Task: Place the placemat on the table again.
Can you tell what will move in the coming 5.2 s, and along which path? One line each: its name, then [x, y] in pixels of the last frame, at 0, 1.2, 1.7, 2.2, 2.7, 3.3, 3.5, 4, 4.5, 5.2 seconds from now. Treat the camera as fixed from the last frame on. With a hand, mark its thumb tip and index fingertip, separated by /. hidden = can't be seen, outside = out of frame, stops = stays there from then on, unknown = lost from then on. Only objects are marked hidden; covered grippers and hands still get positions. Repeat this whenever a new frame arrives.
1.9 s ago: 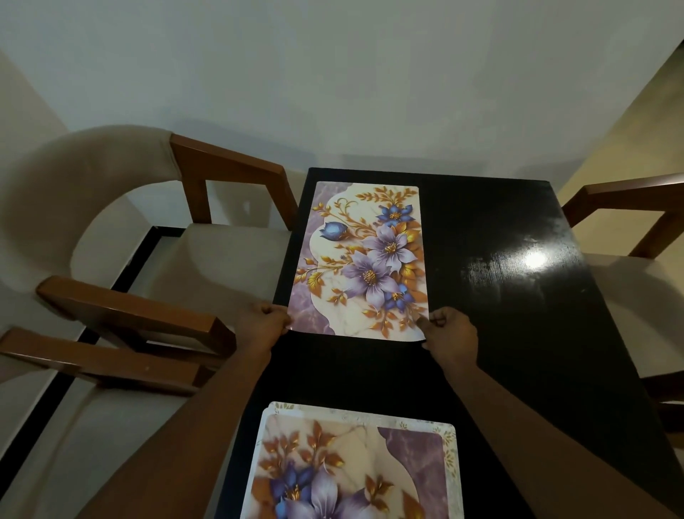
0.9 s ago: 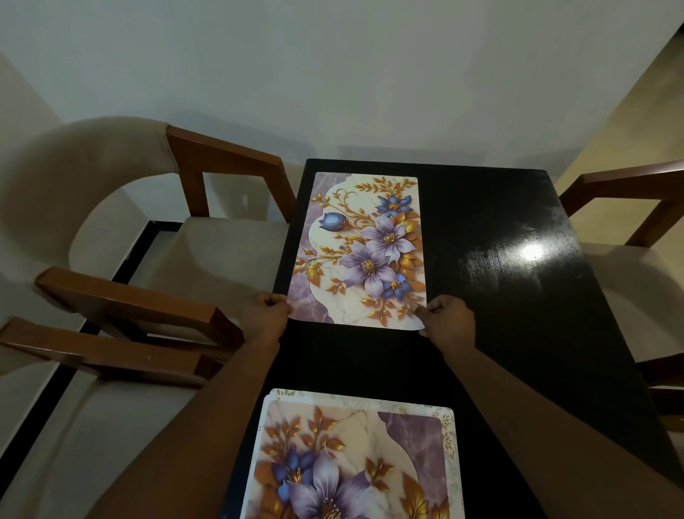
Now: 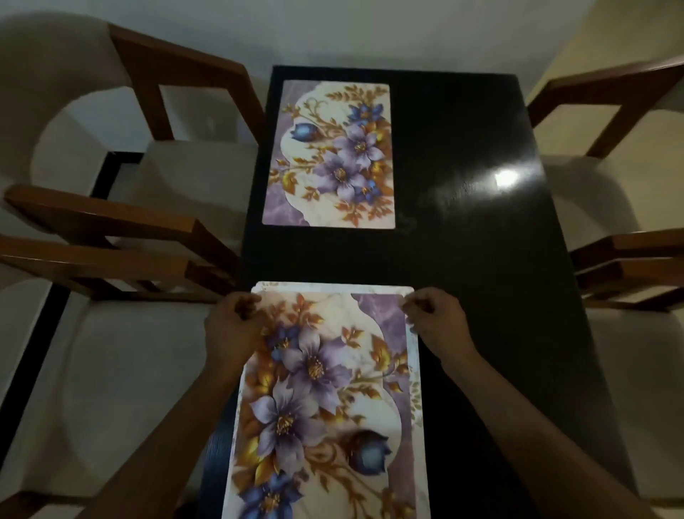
purple floral placemat: [324, 412] [331, 442] [401, 310] [473, 198] [486, 159] [484, 161] stops
left hand: [262, 312]/[258, 302] [257, 501]/[258, 487] [337, 350]/[328, 324] [425, 234]/[422, 208] [419, 200]/[414, 189] [426, 202]/[422, 202] [425, 205]/[421, 203] [420, 204]/[417, 204] [422, 203]/[418, 206] [333, 322]/[327, 322]
right hand: [403, 302]/[404, 300] outside/[412, 490] [500, 396]/[494, 379] [555, 263]/[553, 265] [548, 209]/[548, 215] [549, 216]/[543, 219] [547, 213]/[545, 219] [545, 210]/[547, 222] [545, 211]/[551, 224] [503, 346]/[502, 356]

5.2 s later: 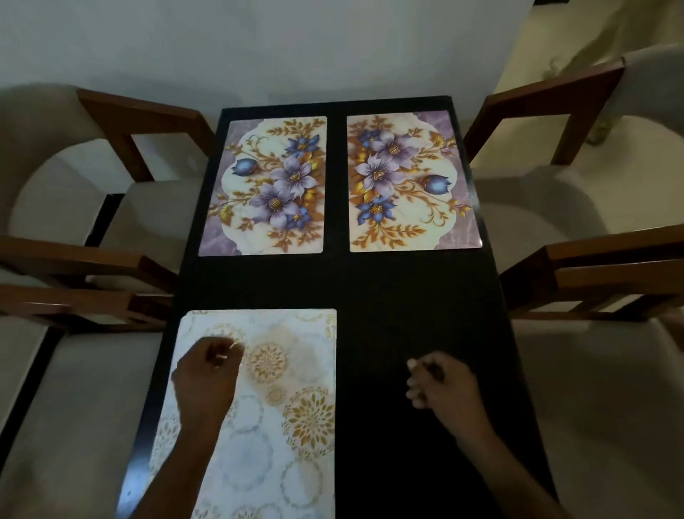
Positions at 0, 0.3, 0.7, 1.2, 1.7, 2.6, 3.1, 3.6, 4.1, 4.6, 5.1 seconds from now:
white placemat with gold circles: [251, 417] [251, 417] [253, 444] [271, 440] [397, 422] [427, 424] stops
white placemat with gold circles: hidden hidden hidden hidden [243, 471] [243, 471] [243, 471] [243, 471] [242, 466] [196, 470] [224, 428]
left hand: [240, 347]/[235, 347] [165, 482]/[142, 470] [157, 506]/[140, 487] [145, 513]/[137, 497] [290, 470]/[293, 458] [343, 467]/[340, 463] [345, 470]/[339, 467] outside/[225, 505] outside outside outside
right hand: [414, 364]/[412, 375] [345, 505]/[353, 492] outside/[329, 504] outside/[355, 510] [512, 510]/[510, 489] [531, 483]/[537, 468] [530, 484]/[537, 470] outside outside outside outside

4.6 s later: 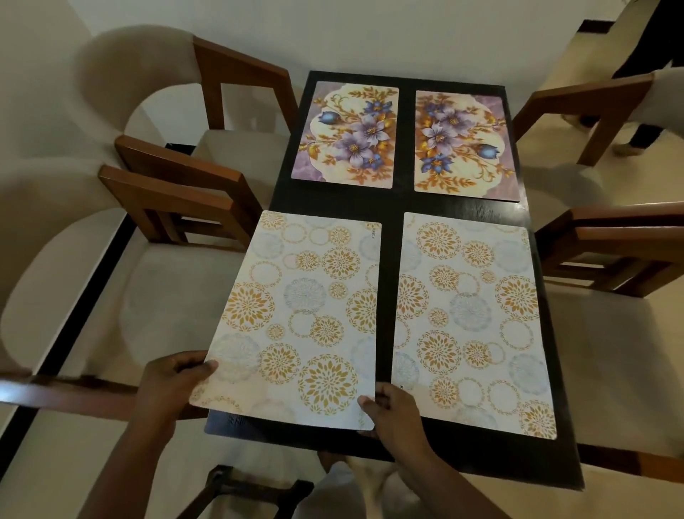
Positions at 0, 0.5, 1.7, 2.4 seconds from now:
white placemat with gold circles: [303, 308] [319, 290] [319, 291] [325, 294]
left hand: [214, 365]/[214, 358] [245, 352]/[238, 349] [243, 352]/[239, 343] [405, 393]/[402, 380]
right hand: [361, 400]/[362, 396] [371, 377]/[379, 380] [383, 380]/[399, 393] [532, 420]/[560, 414]

